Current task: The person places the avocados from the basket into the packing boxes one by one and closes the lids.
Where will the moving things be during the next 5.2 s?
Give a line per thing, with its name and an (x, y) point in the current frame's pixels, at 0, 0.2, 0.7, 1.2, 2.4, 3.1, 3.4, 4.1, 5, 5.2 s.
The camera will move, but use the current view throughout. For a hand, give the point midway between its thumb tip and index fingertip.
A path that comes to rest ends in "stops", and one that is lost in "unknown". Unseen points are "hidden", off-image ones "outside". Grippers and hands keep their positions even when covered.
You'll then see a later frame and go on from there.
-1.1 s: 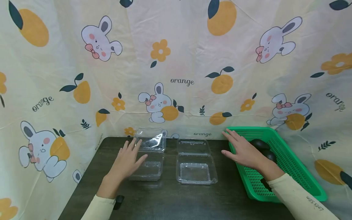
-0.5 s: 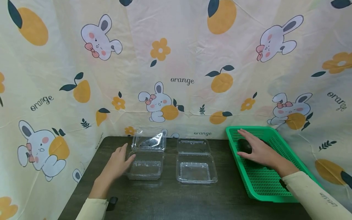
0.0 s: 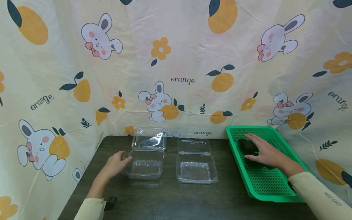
dark avocado: hidden (251, 158) (251, 158) (253, 158) (251, 160) (250, 162) (249, 155) (243, 142) (213, 139) (205, 138)
left hand: (126, 155) (125, 158) (125, 162) (126, 166) stops
right hand: (245, 146) (247, 148) (251, 154) (253, 160) (250, 160) (248, 159) (249, 154) (241, 140) (211, 138) (204, 136)

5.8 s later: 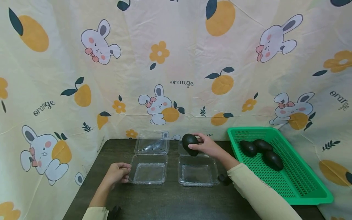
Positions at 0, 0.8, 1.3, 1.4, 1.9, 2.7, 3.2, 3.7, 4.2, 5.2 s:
dark avocado: (190, 144) (167, 155) (154, 162) (153, 162) (147, 167) (145, 169) stops
right hand: (189, 141) (166, 151) (152, 159) (151, 159) (146, 163) (144, 167) (143, 170) (145, 166) (150, 158) (178, 148)

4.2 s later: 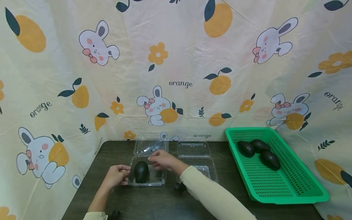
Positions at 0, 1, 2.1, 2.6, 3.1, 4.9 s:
right hand: (149, 159) (177, 149) (229, 140) (245, 138) (258, 140) unknown

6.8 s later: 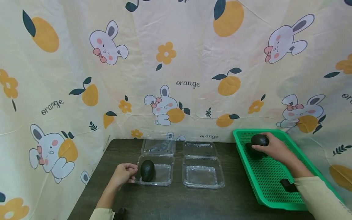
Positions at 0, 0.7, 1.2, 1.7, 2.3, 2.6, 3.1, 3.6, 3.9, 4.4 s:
dark avocado: (260, 142) (232, 138) (211, 142) (188, 150) (167, 158) (164, 160) (160, 165) (160, 169) stops
right hand: (258, 140) (228, 136) (207, 138) (184, 147) (165, 154) (162, 158) (158, 165) (157, 172) (157, 172) (159, 159)

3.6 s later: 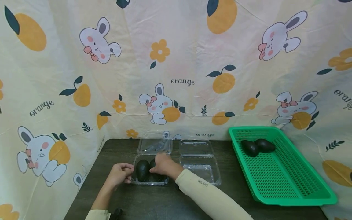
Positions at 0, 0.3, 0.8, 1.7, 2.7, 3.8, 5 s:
left hand: (133, 170) (133, 170) (133, 170) (133, 169) (133, 168) (127, 164) (131, 167)
right hand: (153, 172) (153, 172) (155, 158) (169, 141) (169, 129) (165, 154) (167, 167)

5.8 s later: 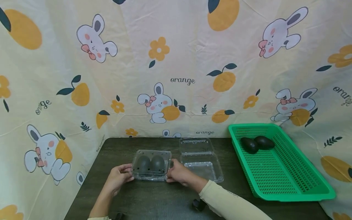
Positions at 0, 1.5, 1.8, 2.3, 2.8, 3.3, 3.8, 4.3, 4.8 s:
left hand: (131, 171) (129, 170) (124, 163) (136, 150) (165, 154) (178, 161) (180, 162) (179, 163) (182, 165)
right hand: (168, 168) (168, 168) (172, 163) (188, 157) (215, 151) (233, 144) (244, 136) (247, 134) (246, 139)

